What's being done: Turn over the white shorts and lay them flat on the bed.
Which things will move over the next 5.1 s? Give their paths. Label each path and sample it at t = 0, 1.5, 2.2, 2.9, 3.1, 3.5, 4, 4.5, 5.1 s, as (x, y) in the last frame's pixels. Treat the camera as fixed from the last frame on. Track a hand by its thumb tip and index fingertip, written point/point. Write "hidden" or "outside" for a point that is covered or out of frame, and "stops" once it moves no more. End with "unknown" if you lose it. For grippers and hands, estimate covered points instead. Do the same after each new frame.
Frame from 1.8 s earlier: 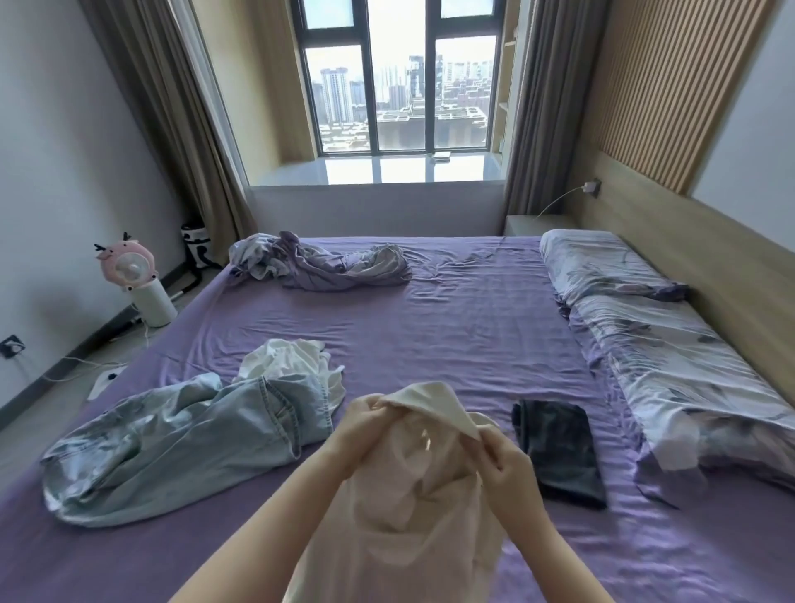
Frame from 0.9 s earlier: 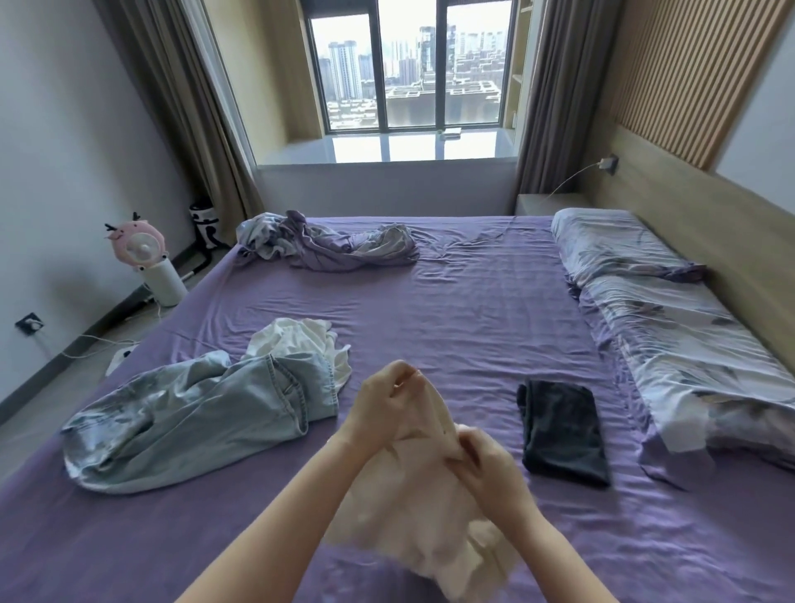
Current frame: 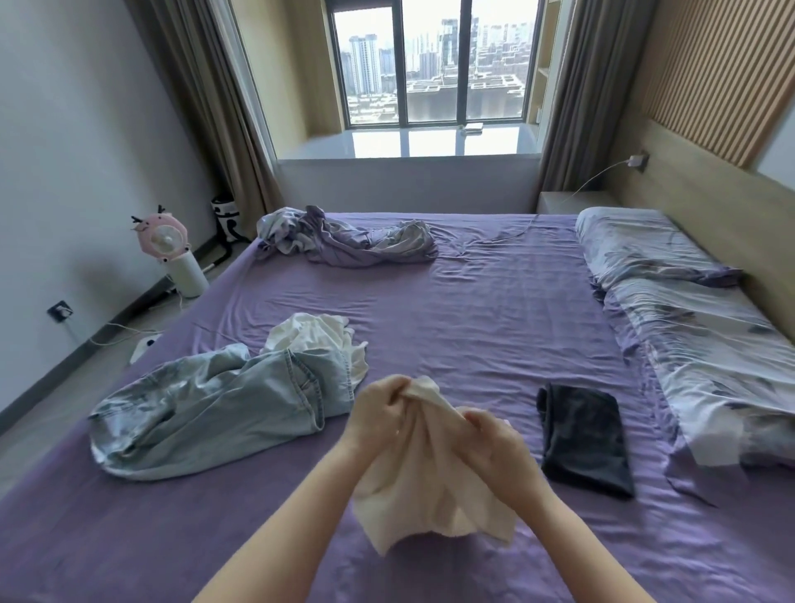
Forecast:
white shorts: (429, 472) (428, 441) (435, 454) (366, 505) outside outside (415, 544) (434, 503) (426, 507)
left hand: (406, 397)/(418, 394) (381, 374)/(376, 376) (325, 354)/(342, 353) (290, 401)/(281, 396) (246, 461)/(255, 407) (294, 503)/(278, 486) (387, 457)/(375, 432) (392, 419)/(386, 405) (408, 469)/(409, 461)
right hand: (459, 434)/(459, 429) (446, 333)/(439, 329) (505, 357)/(478, 343) (465, 436)/(489, 445) (458, 495)/(484, 508) (460, 528)/(480, 533) (460, 459)/(469, 457) (468, 439)/(465, 424) (444, 485)/(441, 466)

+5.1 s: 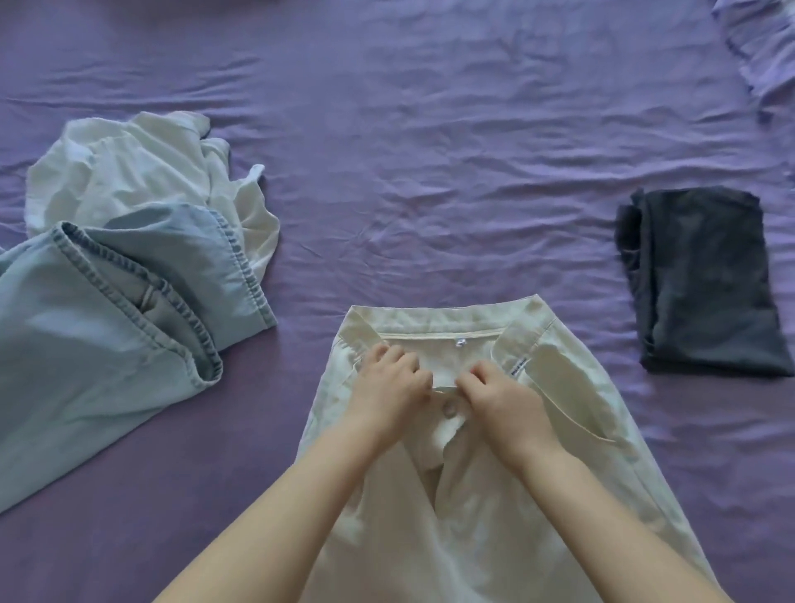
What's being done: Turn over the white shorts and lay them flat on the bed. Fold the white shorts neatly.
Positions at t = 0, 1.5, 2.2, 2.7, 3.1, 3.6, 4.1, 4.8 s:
white shorts: (460, 485) (492, 486) (490, 536) (492, 537) (488, 557) (487, 530) (485, 541) (485, 526)
left hand: (409, 411)/(410, 403) outside/(351, 594) outside outside outside outside outside outside
right hand: (479, 426)/(472, 402) outside outside outside outside outside outside outside

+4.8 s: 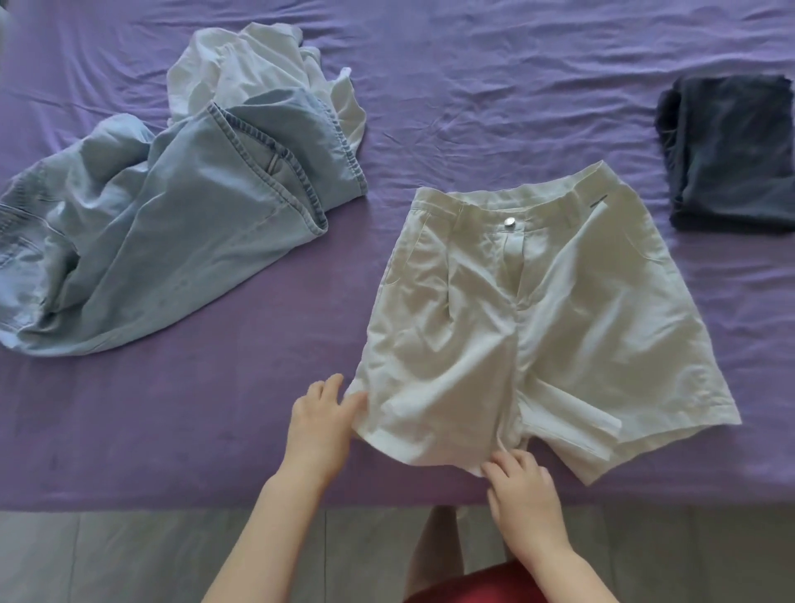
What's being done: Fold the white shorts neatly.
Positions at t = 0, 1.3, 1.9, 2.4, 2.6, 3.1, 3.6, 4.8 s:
white shorts: (537, 323) (528, 304) (525, 304) (524, 304) (524, 311) (524, 311) (526, 304) (531, 301)
left hand: (344, 450)/(360, 402) (520, 267)/(526, 239) (519, 269)/(517, 236) (516, 292)/(522, 299) (514, 304)/(518, 297) (517, 309)/(516, 300) (516, 277)/(515, 279) (512, 235)/(514, 236)
right hand: (492, 505)/(484, 474) (551, 217)/(533, 185) (566, 214)/(553, 205) (525, 302)/(529, 289) (516, 325)/(532, 294) (517, 322)/(535, 290) (513, 335)/(528, 281) (514, 316)/(522, 285)

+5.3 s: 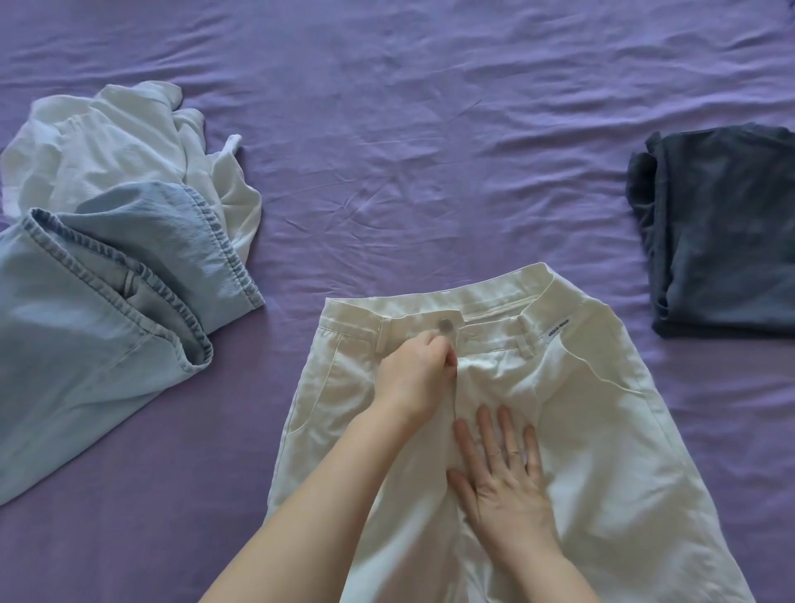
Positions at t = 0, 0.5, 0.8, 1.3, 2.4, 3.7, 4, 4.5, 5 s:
left hand: (445, 357)/(449, 355) (447, 328)/(443, 329) (443, 325)/(440, 297) (443, 304)/(428, 328) (459, 307)/(441, 325) (462, 318)/(447, 324) (468, 336)/(455, 321) (482, 353)/(468, 336) (476, 344)/(463, 325)
right hand: (455, 460)/(465, 417) (457, 461)/(463, 419) (484, 354)/(468, 313) (469, 309)/(470, 315) (467, 331)/(461, 329) (462, 316)/(454, 313) (462, 315)/(462, 326) (464, 343)/(465, 332) (467, 324)/(470, 339)

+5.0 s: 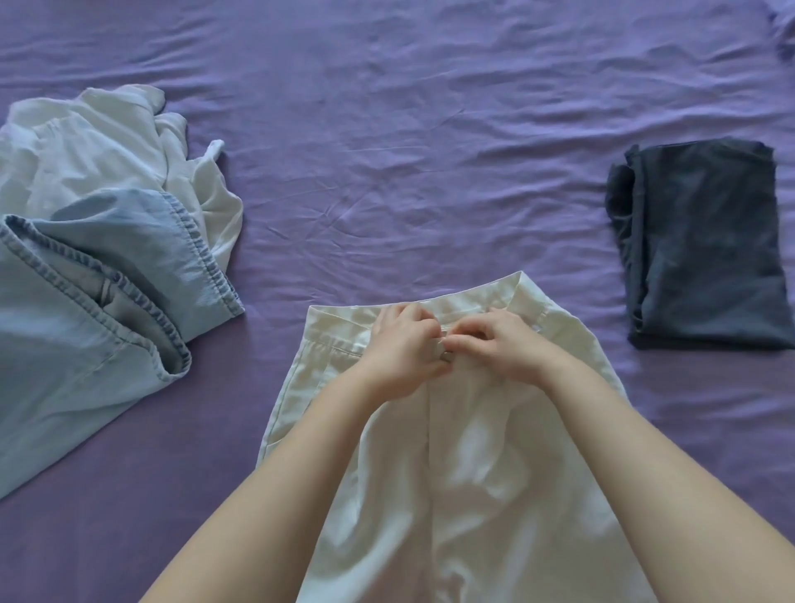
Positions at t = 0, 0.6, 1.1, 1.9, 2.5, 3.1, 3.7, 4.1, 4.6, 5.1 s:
white shorts: (450, 463) (466, 453) (475, 444) (480, 471) (469, 478) (474, 479) (447, 471) (455, 483) (475, 507) (540, 508)
left hand: (452, 355)/(440, 335) (558, 343)/(596, 311) (584, 364)/(612, 332) (621, 512)/(609, 436) outside/(493, 550) (374, 598)/(343, 485) (341, 602)/(326, 490) (265, 493)/(238, 445) (350, 482)/(364, 474) (399, 357)/(414, 353)
right hand: (442, 335)/(445, 351) (602, 461)/(607, 419) (665, 487)/(696, 447) (628, 537)/(644, 482) outside/(557, 587) outside/(430, 557) (306, 410)/(299, 359) (305, 514)/(302, 459) (317, 551)/(331, 542) (524, 557)/(534, 550)

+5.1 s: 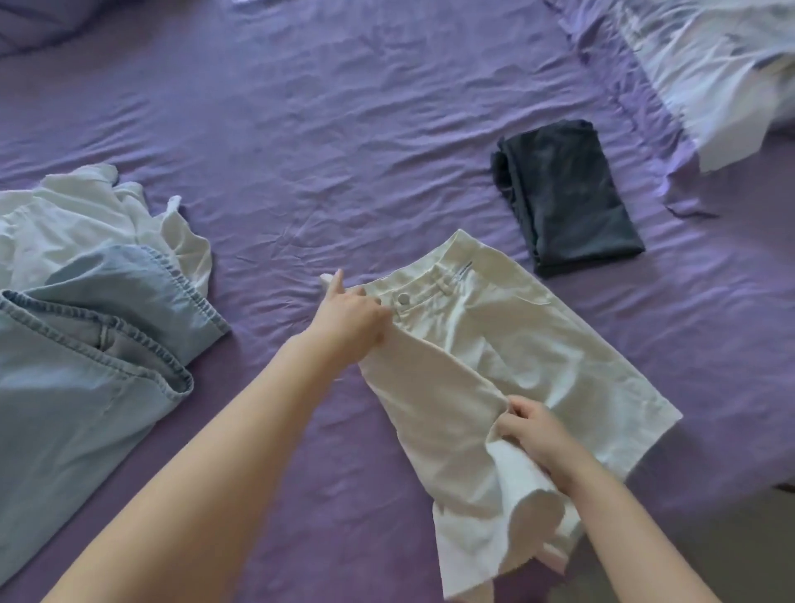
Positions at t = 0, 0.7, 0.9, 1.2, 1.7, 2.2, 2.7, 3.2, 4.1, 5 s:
white shorts: (497, 398) (529, 382) (537, 371) (547, 371) (532, 380) (531, 383) (538, 392) (535, 381) (531, 378) (585, 432)
left hand: (369, 320)/(380, 317) (495, 253)/(499, 256) (487, 256)/(499, 253) (538, 330)/(557, 315) (534, 423)/(508, 365) (551, 515)/(515, 436) (554, 551)/(539, 453) (554, 540)/(534, 449) (443, 277)/(425, 269) (600, 477)/(606, 456)
right hand: (496, 437)/(502, 432) (637, 383)/(628, 383) (648, 367)/(644, 369) (591, 378)/(582, 342) (544, 423)/(539, 369) (538, 440)/(532, 380) (558, 452)/(549, 378) (554, 451)/(545, 379) (492, 330)/(461, 297) (631, 432)/(594, 426)

